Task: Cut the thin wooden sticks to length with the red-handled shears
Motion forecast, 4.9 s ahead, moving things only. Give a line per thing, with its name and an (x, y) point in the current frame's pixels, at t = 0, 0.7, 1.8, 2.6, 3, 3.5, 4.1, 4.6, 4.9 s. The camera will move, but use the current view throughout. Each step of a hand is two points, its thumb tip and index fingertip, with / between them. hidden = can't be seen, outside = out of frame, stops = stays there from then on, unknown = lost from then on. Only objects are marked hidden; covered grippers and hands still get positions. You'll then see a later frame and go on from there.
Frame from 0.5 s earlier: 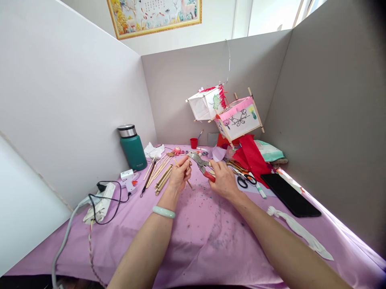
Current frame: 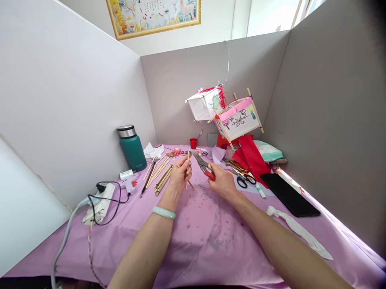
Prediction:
red-handled shears: (204, 166) (220, 159) (225, 158) (203, 168) (202, 170) (201, 170) (200, 170) (200, 172) (205, 168)
thin wooden stick: (188, 168) (197, 163) (199, 177) (193, 171) stops
thin wooden stick: (186, 178) (188, 177) (190, 183) (186, 177) (186, 173) (185, 170) (186, 171) (187, 171) (184, 176)
left hand: (191, 161)/(191, 156) (191, 159)/(190, 160) (202, 169)/(208, 172) (196, 162)/(197, 158) (195, 163)/(195, 157) (193, 163)/(195, 157) (194, 163)/(196, 157) (194, 163)/(196, 158) (193, 160)/(193, 155)
right hand: (212, 177)/(208, 168) (210, 167)/(213, 163) (218, 168)/(217, 162) (198, 175)/(199, 177) (198, 175)/(198, 179) (198, 175)/(196, 178) (199, 184)/(195, 177) (200, 185)/(196, 180) (203, 181)/(199, 173)

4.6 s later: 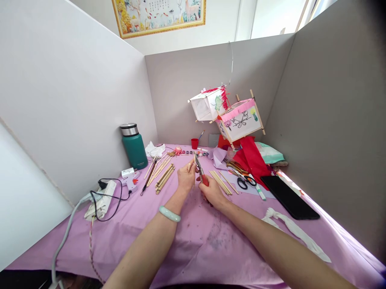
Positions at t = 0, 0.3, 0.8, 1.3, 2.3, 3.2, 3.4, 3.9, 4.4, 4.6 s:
right hand: (201, 185)/(197, 180) (204, 181)/(200, 174) (208, 181)/(208, 166) (212, 179)/(211, 163) (213, 178)/(212, 164) stops

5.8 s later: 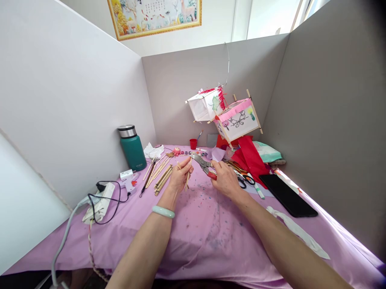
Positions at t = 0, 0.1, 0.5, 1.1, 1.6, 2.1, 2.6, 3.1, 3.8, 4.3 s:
red-handled shears: (206, 168) (207, 168) (206, 168) (206, 167) (204, 168) (206, 165) (211, 163) (215, 161) (202, 170) (201, 171)
thin wooden stick: (188, 173) (189, 172) (188, 173) (188, 172) (188, 173) (188, 174) (187, 169) (189, 176) (192, 190) (192, 190)
thin wooden stick: (184, 177) (184, 176) (184, 176) (183, 176) (183, 177) (185, 181) (181, 169) (182, 171) stops
left hand: (194, 164)/(192, 157) (194, 163)/(193, 157) (193, 163)/(191, 157) (193, 164)/(192, 157) (192, 163)/(191, 157) (192, 165)/(193, 159) (190, 169)/(189, 167) unknown
right hand: (214, 175)/(212, 165) (215, 174)/(212, 167) (213, 177)/(211, 164) (213, 174)/(211, 168) (213, 177)/(211, 163) (214, 175)/(213, 168) (216, 172)/(216, 161) (210, 173)/(208, 163) (202, 185)/(197, 175) (201, 186)/(196, 176)

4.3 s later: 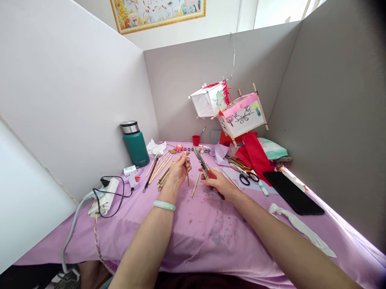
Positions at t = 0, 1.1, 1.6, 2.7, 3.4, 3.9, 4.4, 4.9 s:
left hand: (188, 154)/(189, 152) (193, 157)/(192, 157) (194, 156)/(194, 153) (195, 157)/(194, 153) stops
right hand: (204, 183)/(199, 172) (203, 181)/(199, 171) (199, 175)/(197, 173) (201, 182)/(196, 173) (200, 179)/(197, 174) (207, 175)/(205, 169) (212, 174)/(212, 159) (214, 173)/(212, 164)

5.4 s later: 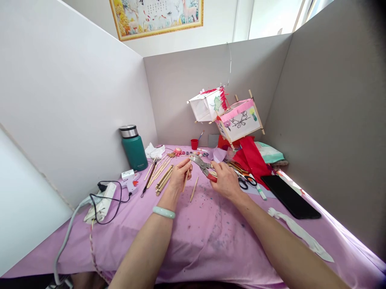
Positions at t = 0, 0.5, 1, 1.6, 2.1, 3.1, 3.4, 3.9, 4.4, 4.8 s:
red-handled shears: (205, 169) (205, 168) (206, 168) (205, 169) (208, 168) (210, 168) (205, 166) (227, 161) (218, 162) (216, 162)
thin wooden stick: (186, 175) (186, 175) (186, 174) (185, 175) (188, 171) (187, 171) (190, 166) (202, 164) (198, 190) (195, 183)
left hand: (192, 163)/(193, 159) (193, 164)/(193, 159) (194, 164)/(192, 157) (194, 164)/(193, 158) (194, 164)/(193, 157) (191, 161)/(190, 156) (188, 159)/(186, 157) (198, 165)/(196, 162) (207, 177)/(211, 181) (202, 173)/(204, 174)
right hand: (212, 177)/(211, 164) (213, 177)/(211, 165) (213, 177)/(211, 166) (212, 178)/(211, 165) (213, 177)/(211, 173) (209, 176)/(209, 174) (201, 178)/(201, 175) (219, 164)/(221, 161) (213, 176)/(212, 171) (210, 171)/(208, 168)

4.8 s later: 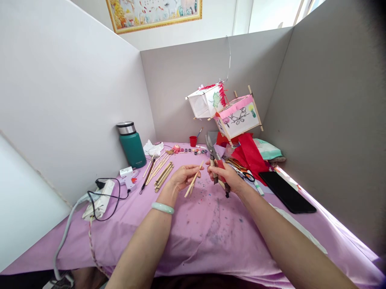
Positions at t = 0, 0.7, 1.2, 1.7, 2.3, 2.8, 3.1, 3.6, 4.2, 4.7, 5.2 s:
red-handled shears: (215, 158) (201, 167) (201, 169) (201, 169) (200, 168) (203, 167) (208, 166) (203, 166) (202, 168) stops
thin wooden stick: (194, 180) (189, 172) (192, 172) (194, 174) (193, 174) (192, 171) (189, 171) (188, 173) (189, 165) stops
left hand: (201, 170)/(203, 170) (191, 159)/(191, 159) (194, 160)/(194, 160) (194, 161)/(196, 162) (193, 161)/(196, 165) (194, 160)/(196, 163) (194, 159)/(194, 157) (194, 160)/(194, 157) (190, 160)/(190, 154) (193, 160)/(192, 155) (193, 160)/(194, 155)
right hand: (209, 168)/(207, 164) (197, 177)/(201, 179) (198, 175)/(200, 178) (197, 177)/(198, 178) (203, 184)/(198, 177) (202, 181)/(199, 177) (207, 176)/(205, 171) (209, 177)/(208, 167) (199, 181)/(196, 174) (198, 182)/(196, 176) (199, 183)/(197, 178)

